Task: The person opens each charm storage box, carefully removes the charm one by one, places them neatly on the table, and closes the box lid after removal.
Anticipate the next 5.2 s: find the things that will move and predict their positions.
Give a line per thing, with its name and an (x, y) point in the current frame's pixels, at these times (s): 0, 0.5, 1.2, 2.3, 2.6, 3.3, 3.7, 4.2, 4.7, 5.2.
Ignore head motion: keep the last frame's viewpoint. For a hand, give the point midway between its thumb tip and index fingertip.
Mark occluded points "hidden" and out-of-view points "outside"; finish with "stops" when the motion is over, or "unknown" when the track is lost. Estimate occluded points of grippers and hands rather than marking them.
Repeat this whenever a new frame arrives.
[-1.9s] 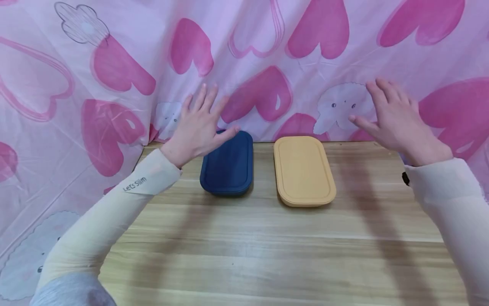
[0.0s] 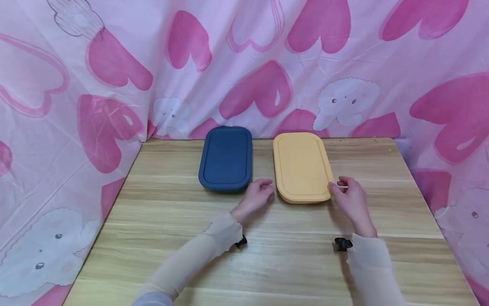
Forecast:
yellow box lid: (303, 166) (304, 165) (302, 164) (301, 163) (301, 163) (303, 162) (303, 159) (303, 156) (306, 152) (310, 154)
left hand: (275, 185) (281, 184) (281, 183) (283, 185) (283, 183) (283, 181) (282, 179) (279, 176) (282, 176) (286, 176)
right hand: (339, 180) (334, 185) (330, 183) (329, 182) (329, 181) (331, 180) (331, 178) (330, 177) (326, 178) (326, 180)

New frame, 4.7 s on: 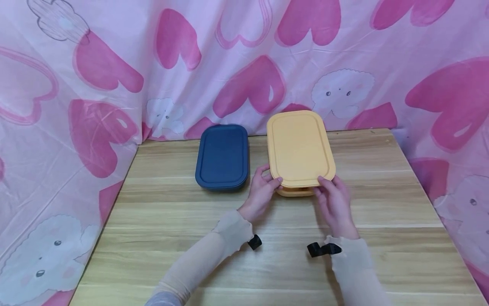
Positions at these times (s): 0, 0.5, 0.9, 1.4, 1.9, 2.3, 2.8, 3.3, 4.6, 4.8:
yellow box lid: (300, 148) (304, 150) (313, 150) (332, 152) (344, 153) (356, 153) (368, 157) (377, 157) (362, 156) (361, 158)
right hand: (322, 173) (322, 175) (332, 176) (350, 177) (365, 178) (380, 180) (397, 183) (400, 183) (380, 188) (376, 192)

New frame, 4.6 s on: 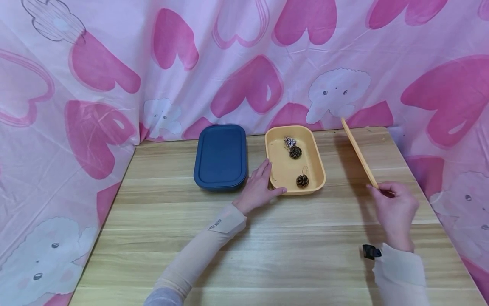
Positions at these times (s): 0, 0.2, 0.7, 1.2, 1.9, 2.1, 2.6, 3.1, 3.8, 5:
yellow box lid: (359, 154) (358, 156) (356, 161) (354, 165) (355, 169) stops
right hand: (377, 186) (374, 189) (366, 197) (362, 203) (359, 207) (358, 207) (358, 207) (357, 206) (357, 206) (338, 179)

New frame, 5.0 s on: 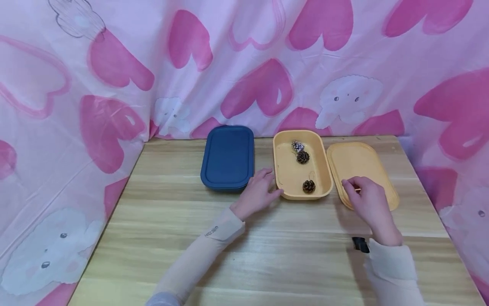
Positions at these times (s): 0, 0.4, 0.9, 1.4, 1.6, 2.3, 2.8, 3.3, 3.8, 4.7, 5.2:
left hand: (280, 183) (239, 180) (203, 174) (200, 175) (202, 174) (205, 175) (206, 175) (206, 175) (205, 174) (203, 169) (202, 170)
right hand: (347, 186) (317, 174) (268, 180) (253, 183) (252, 182) (249, 182) (248, 181) (248, 181) (249, 182) (251, 179) (252, 177)

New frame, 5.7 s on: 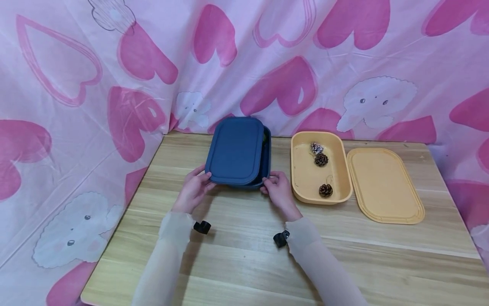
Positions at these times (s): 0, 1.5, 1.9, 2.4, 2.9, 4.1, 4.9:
dark blue box lid: (235, 150) (184, 146) (176, 149) (180, 150) (187, 151) (193, 159) (194, 160)
left hand: (208, 169) (158, 172) (158, 174) (169, 176) (177, 178) (200, 184) (203, 186)

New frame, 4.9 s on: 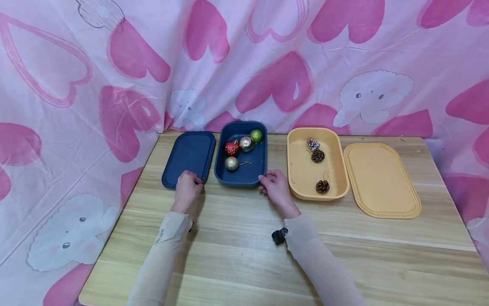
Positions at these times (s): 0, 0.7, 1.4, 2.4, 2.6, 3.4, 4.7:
left hand: (199, 185) (201, 186) (202, 186) (228, 161) (234, 162) (235, 164) (236, 166)

